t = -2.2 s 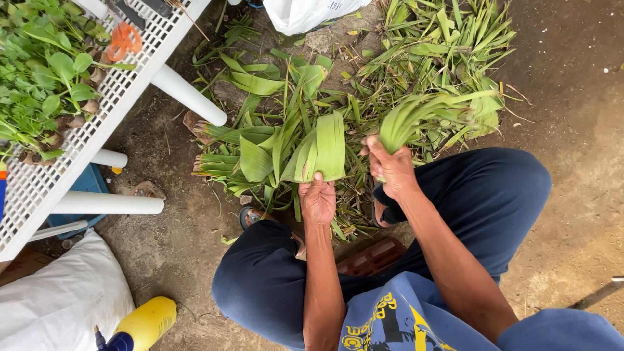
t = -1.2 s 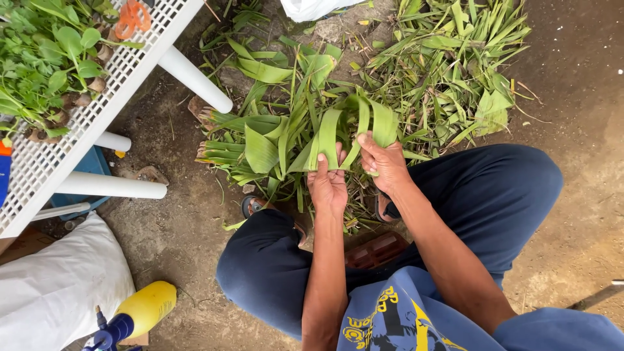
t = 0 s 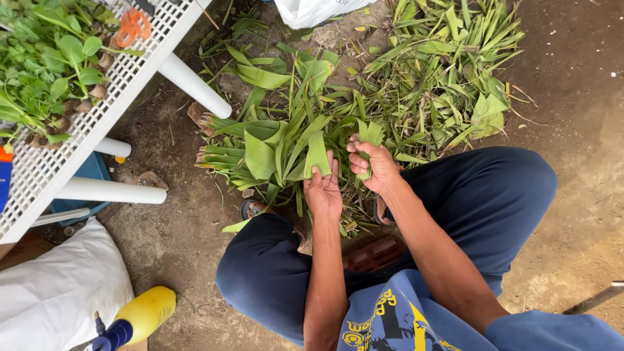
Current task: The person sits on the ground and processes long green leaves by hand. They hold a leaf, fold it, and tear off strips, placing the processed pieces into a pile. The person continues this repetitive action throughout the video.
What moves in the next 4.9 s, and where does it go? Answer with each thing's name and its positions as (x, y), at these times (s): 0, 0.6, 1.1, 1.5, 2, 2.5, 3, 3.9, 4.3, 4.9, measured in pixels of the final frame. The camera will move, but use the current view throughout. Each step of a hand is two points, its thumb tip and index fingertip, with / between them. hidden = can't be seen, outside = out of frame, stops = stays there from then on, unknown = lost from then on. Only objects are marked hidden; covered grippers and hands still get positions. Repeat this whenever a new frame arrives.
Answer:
bundle of green leaf strips: (370, 138) (355, 135) (359, 131) (358, 132) (360, 132) (413, 64) (451, 90) (412, 110) (383, 133) (380, 130)
broad green leaf pieces: (316, 156) (320, 151) (314, 155) (314, 155) (314, 155) (314, 158) (311, 159) (308, 156) (323, 156) (335, 152)
left hand: (314, 168)/(311, 158) (324, 170)/(315, 163) (329, 167)/(317, 157) (329, 168)/(317, 159) (331, 169)/(318, 158) (319, 170)/(314, 162) (311, 173)/(307, 170) (310, 171)/(313, 166) (322, 168)/(328, 165) (322, 163)/(351, 165)
right hand: (355, 143)/(354, 137) (332, 157)/(338, 156) (337, 157)/(341, 155) (337, 159)/(340, 154) (337, 158)/(339, 151) (384, 66)/(385, 71) (422, 79)/(435, 89) (390, 106)/(392, 113) (370, 141)/(370, 137) (357, 152)/(365, 152)

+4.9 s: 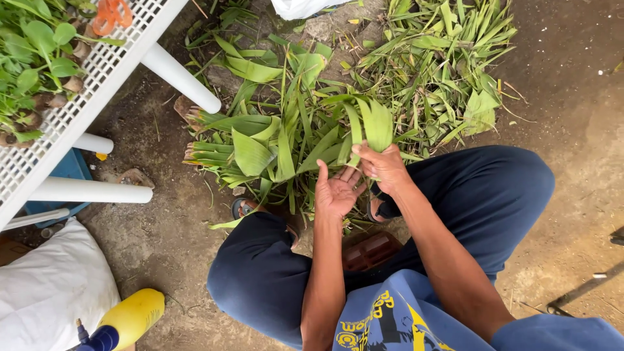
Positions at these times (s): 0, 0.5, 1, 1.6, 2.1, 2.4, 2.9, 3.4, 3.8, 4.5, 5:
bundle of green leaf strips: (377, 127) (441, 117) (440, 116) (358, 135) (358, 128) (363, 128) (372, 125) (359, 118) (372, 129) (485, 82) (351, 138)
broad green leaf pieces: (330, 149) (312, 145) (308, 145) (306, 143) (307, 141) (311, 140) (313, 142) (317, 143) (333, 147) (306, 155) (306, 153)
left hand: (317, 160)/(346, 162) (313, 159)/(311, 151) (310, 166)/(305, 154) (298, 169)/(300, 159) (305, 163)/(305, 153) (307, 167)/(309, 158) (311, 165)/(310, 157) (315, 167)/(314, 157) (302, 162)/(322, 161) (305, 166)/(308, 156) (303, 166)/(310, 166)
right hand: (354, 150)/(362, 150) (423, 119)/(431, 123) (411, 133)/(415, 123) (332, 149)/(335, 159) (328, 149)/(332, 145) (336, 150)/(340, 148) (342, 145)/(346, 142) (335, 139)/(342, 141) (344, 152)/(350, 152) (453, 74)/(448, 76) (335, 158)/(343, 165)

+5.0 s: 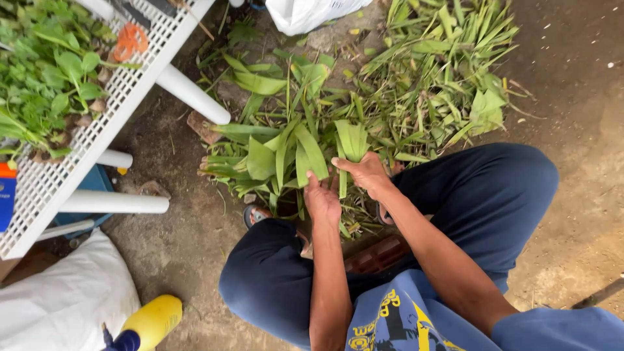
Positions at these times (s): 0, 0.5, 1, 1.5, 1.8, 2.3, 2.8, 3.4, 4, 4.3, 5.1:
bundle of green leaf strips: (352, 141) (350, 155) (356, 152) (362, 150) (371, 125) (358, 127) (354, 132) (354, 132) (354, 134) (352, 134) (500, 20)
broad green leaf pieces: (309, 158) (309, 163) (313, 163) (317, 158) (323, 149) (325, 149) (323, 153) (322, 153) (320, 154) (319, 157) (305, 163)
left hand: (307, 171)/(313, 171) (309, 177)/(317, 178) (311, 172)/(317, 175) (314, 167)/(318, 165) (319, 166)/(319, 161) (324, 166)/(323, 161) (330, 168)/(321, 162) (328, 167)/(320, 160) (326, 167)/(320, 161) (331, 167)/(325, 160) (308, 172)/(312, 167)
right hand: (337, 161)/(345, 169) (331, 170)/(336, 174) (341, 158)/(342, 167) (351, 144)/(347, 147) (348, 139)/(349, 151) (337, 154)/(346, 157) (335, 158)/(343, 160) (337, 159)/(339, 157) (335, 162)/(339, 159) (334, 159)/(335, 159) (460, 18)/(452, 25)

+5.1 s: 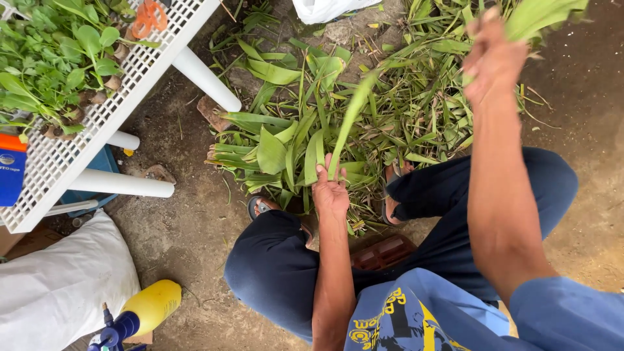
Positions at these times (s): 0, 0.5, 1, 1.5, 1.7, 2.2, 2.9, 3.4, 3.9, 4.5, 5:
bundle of green leaf strips: (531, 20) (373, 130) (421, 99) (383, 128) (379, 124) (368, 128) (404, 123) (439, 104) (419, 112) (385, 107) (380, 93)
broad green leaf pieces: (316, 158) (325, 149) (319, 158) (328, 155) (327, 153) (339, 149) (334, 144) (311, 147) (313, 143) (318, 136) (327, 140)
left hand: (318, 167)/(322, 162) (326, 162)/(330, 156) (327, 163)/(333, 156) (334, 163)/(340, 156) (335, 162)/(341, 156) (330, 160)/(345, 159) (333, 158)/(331, 150) (313, 165)/(309, 162) (316, 168)/(309, 170) (321, 170)/(310, 157) (333, 180)/(328, 170)
right hand: (489, 15)/(480, 22) (347, 145)/(357, 147) (401, 92)/(398, 94) (379, 119)/(373, 130) (366, 125)/(363, 136) (346, 153)/(354, 153) (379, 140)/(384, 141) (429, 100)/(433, 104) (393, 125)/(395, 120) (363, 115)/(350, 129) (345, 127)/(350, 121)

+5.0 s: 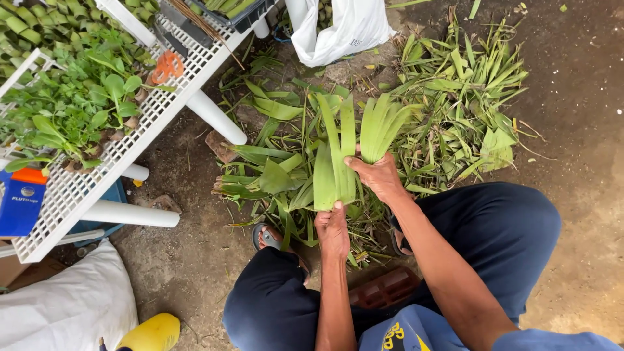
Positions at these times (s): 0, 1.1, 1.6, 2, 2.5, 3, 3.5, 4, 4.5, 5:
bundle of green leaf strips: (380, 130) (389, 138) (402, 137) (370, 149) (372, 155) (368, 157) (365, 157) (363, 160) (365, 159) (468, 74)
broad green leaf pieces: (332, 171) (324, 181) (322, 164) (321, 163) (319, 168) (321, 171) (322, 172) (322, 171) (325, 169) (313, 180)
left hand: (338, 209)/(333, 199) (326, 182)/(323, 180) (324, 185)/(327, 178) (330, 185)/(326, 179) (331, 188)/(322, 184) (335, 188)/(325, 187) (337, 191)/(326, 191) (338, 187)/(325, 187) (344, 188)/(330, 186) (321, 199)/(318, 204)
right hand: (348, 160)/(352, 155) (351, 173)/(356, 169) (375, 142)/(382, 144) (351, 169)/(355, 172) (348, 176)/(355, 180) (345, 182)/(352, 185) (345, 186)/(351, 186) (344, 187)/(348, 185) (347, 183)/(352, 186) (487, 21)/(482, 27)

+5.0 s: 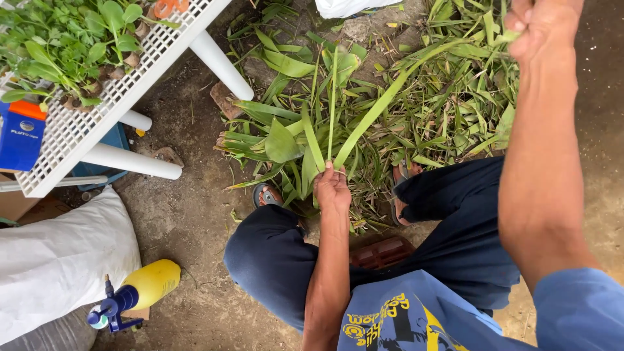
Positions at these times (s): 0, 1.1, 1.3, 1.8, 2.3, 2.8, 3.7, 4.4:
bundle of green leaf strips: (509, 35) (467, 108) (480, 91) (374, 118) (394, 132) (515, 85) (412, 118) (445, 115)
broad green leaf pieces: (320, 146) (312, 144) (313, 141) (336, 146) (349, 153) (311, 140) (339, 132) (302, 107)
left hand: (326, 166)/(322, 171) (316, 157)/(317, 157) (325, 156)/(324, 159) (344, 163)/(342, 164) (339, 158)/(347, 160) (305, 158)/(309, 151) (330, 153)/(329, 148) (291, 134)/(293, 123)
right hand: outside (452, 96)/(453, 101) (438, 90)/(443, 92) (351, 135)/(355, 137) (367, 155)/(372, 152) (501, 70)/(489, 72) (394, 121)/(394, 113) (447, 103)/(432, 116)

